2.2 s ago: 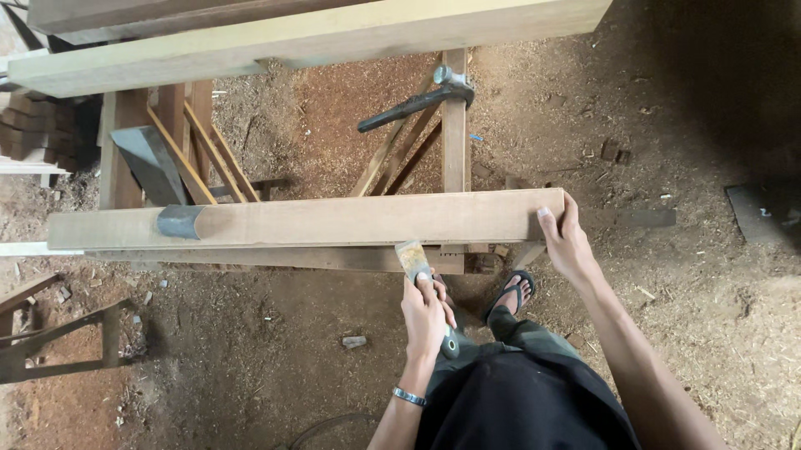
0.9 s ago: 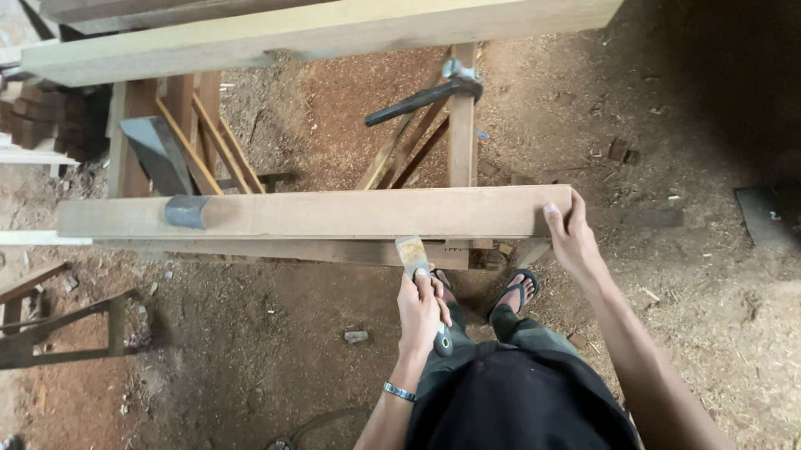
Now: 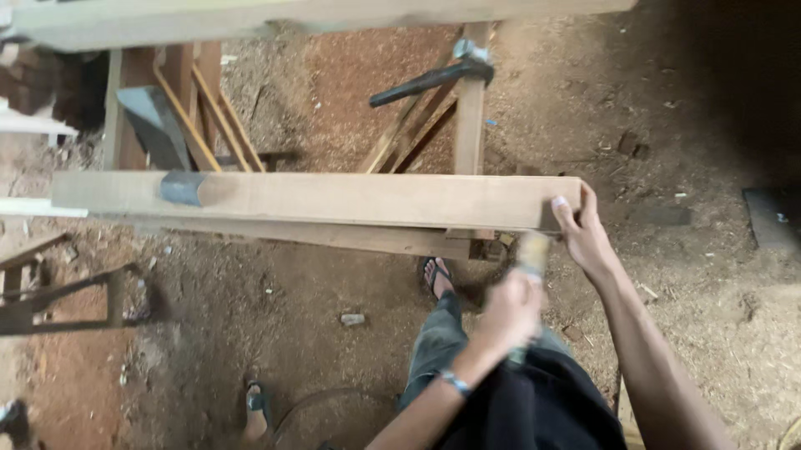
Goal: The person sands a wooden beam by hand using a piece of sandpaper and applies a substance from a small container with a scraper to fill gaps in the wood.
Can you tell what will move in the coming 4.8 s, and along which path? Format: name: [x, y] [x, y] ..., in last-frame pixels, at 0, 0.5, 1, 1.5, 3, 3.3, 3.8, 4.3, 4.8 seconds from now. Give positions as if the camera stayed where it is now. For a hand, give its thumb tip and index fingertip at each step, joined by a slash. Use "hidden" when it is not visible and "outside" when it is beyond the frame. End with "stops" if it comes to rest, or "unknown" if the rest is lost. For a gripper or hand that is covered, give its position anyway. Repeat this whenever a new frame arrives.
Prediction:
metal scraper with dark handle: [527, 281] [477, 261] [511, 251] [550, 261] [544, 243] [536, 232] [548, 230] [551, 229] [534, 232]
left hand: [537, 282]/[539, 285] [481, 265]/[488, 257] [510, 253]/[520, 233] [519, 252]/[504, 223] [429, 228]/[418, 164] stops
right hand: [561, 198]/[576, 180] [565, 260]/[586, 234] [531, 283]/[539, 247] [546, 274]/[545, 248] [532, 252]/[567, 258] [522, 241]/[560, 250] [529, 236]/[570, 250] [528, 242]/[569, 257] [515, 242]/[550, 254]

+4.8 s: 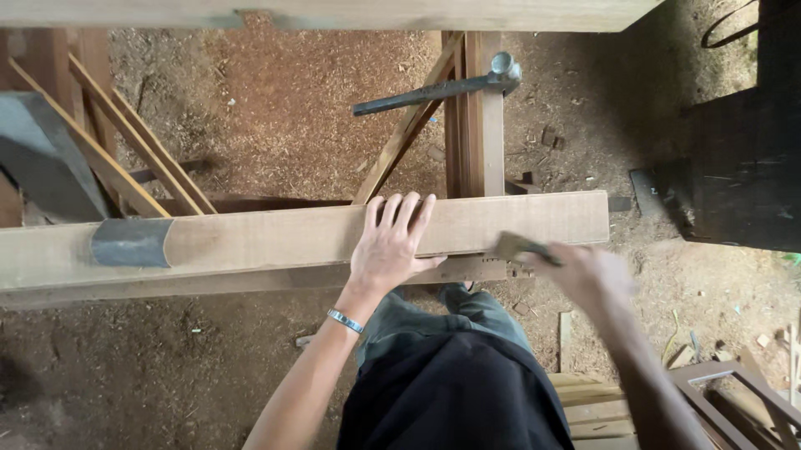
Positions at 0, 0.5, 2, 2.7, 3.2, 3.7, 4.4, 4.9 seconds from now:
metal scraper with dark handle: [533, 250] [518, 244] [466, 232] [416, 274] [288, 311] [242, 329] [223, 337] [194, 333]
left hand: [439, 262]/[427, 194] [439, 260]/[426, 192] [415, 268]/[417, 202] [422, 315]/[395, 279] [297, 340]/[283, 309] [243, 362]/[242, 327] [222, 372]/[223, 335] [198, 369]/[197, 334]
right hand: [523, 263]/[547, 268] [512, 257]/[538, 262] [465, 243]/[485, 242] [461, 293]/[446, 272] [436, 231]/[431, 217] [399, 203]/[409, 199] [404, 203]/[412, 208] [402, 204]/[408, 208]

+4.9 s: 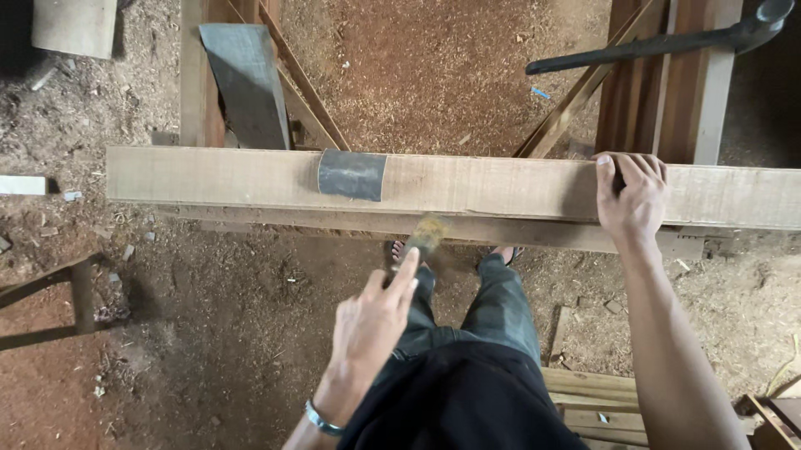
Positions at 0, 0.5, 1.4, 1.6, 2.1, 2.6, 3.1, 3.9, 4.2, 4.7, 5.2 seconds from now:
metal scraper with dark handle: [416, 250] [401, 250] [374, 247] [372, 250] [335, 247] [299, 243] [316, 242] [296, 238] [235, 233] [234, 248] [225, 242]
left hand: [418, 284]/[419, 251] [403, 285]/[402, 252] [372, 279]/[367, 247] [376, 281]/[369, 249] [339, 279]/[333, 248] [302, 274]/[289, 244] [322, 274]/[309, 244] [300, 269]/[287, 236] [248, 264]/[229, 235] [245, 274]/[227, 249] [235, 264]/[214, 238]
right hand: [610, 156]/[605, 163] [611, 154]/[611, 161] [615, 153]/[612, 160] [614, 153]/[613, 161] [618, 156]/[610, 161] [617, 155]/[610, 160] [621, 160]/[613, 160] [632, 158]/[622, 158] [629, 156]/[621, 158] [628, 155]/[621, 154] [630, 148]/[624, 148]

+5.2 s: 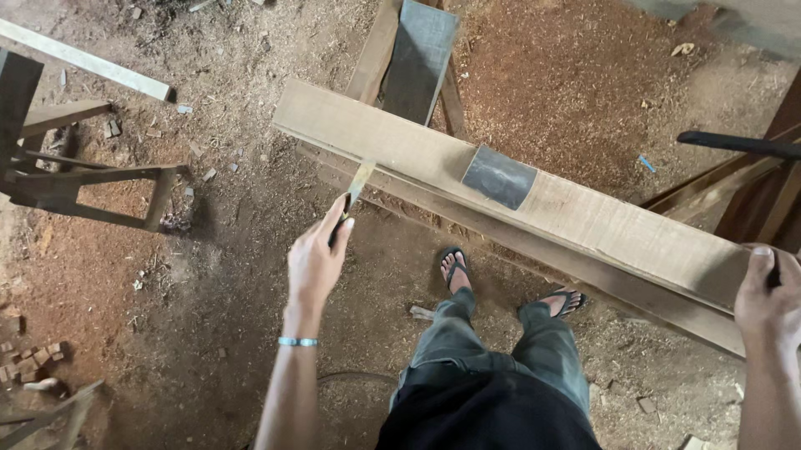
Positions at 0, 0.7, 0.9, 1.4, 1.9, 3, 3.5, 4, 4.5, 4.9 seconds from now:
metal scraper with dark handle: [350, 198] [246, 177] [320, 192] [341, 173] [311, 176] [331, 183] [451, 193] [746, 323] [770, 278] [718, 248]
long light brown wooden beam: [623, 234] [623, 234] [623, 234] [623, 234] [623, 234] [623, 234] [623, 234] [623, 234] [671, 229] [653, 223]
curled dark gray sandpaper: [499, 176] [499, 176] [499, 176] [499, 176] [499, 176] [499, 176] [499, 176] [499, 176] [531, 150] [534, 146]
left hand: [350, 220]/[343, 191] [252, 196]/[241, 184] [318, 209]/[305, 191] [349, 178]/[338, 187] [322, 182]/[314, 190] [320, 190]/[314, 199] [458, 215]/[441, 202] [554, 243]/[550, 234] [539, 159]/[528, 139] [547, 160]/[530, 136]
right hand: [763, 265]/[754, 263] [750, 270]/[740, 265] [757, 270]/[747, 269] [757, 270]/[745, 270] [756, 265]/[749, 263] [751, 258]/[747, 259] [719, 280]/[718, 270] [706, 298]/[682, 304] [764, 274]/[777, 268] [725, 266]/[750, 240]

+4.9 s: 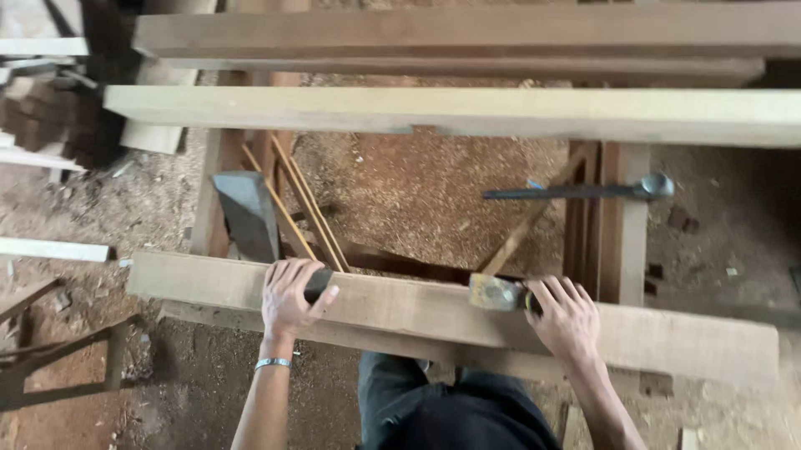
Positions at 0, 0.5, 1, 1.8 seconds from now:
metal scraper with dark handle: [513, 296] [515, 291] [510, 282] [515, 261]
long light brown wooden beam: [425, 312] [421, 316] [431, 322] [420, 267]
curled dark gray sandpaper: [313, 284] [307, 291] [362, 276] [371, 264]
left hand: [334, 285]/[319, 267] [331, 288]/[315, 276] [386, 270]/[356, 268] [399, 288]/[370, 245]
right hand: [527, 308]/[529, 284] [530, 299]/[531, 280] [504, 311]/[516, 288] [502, 297]/[539, 248]

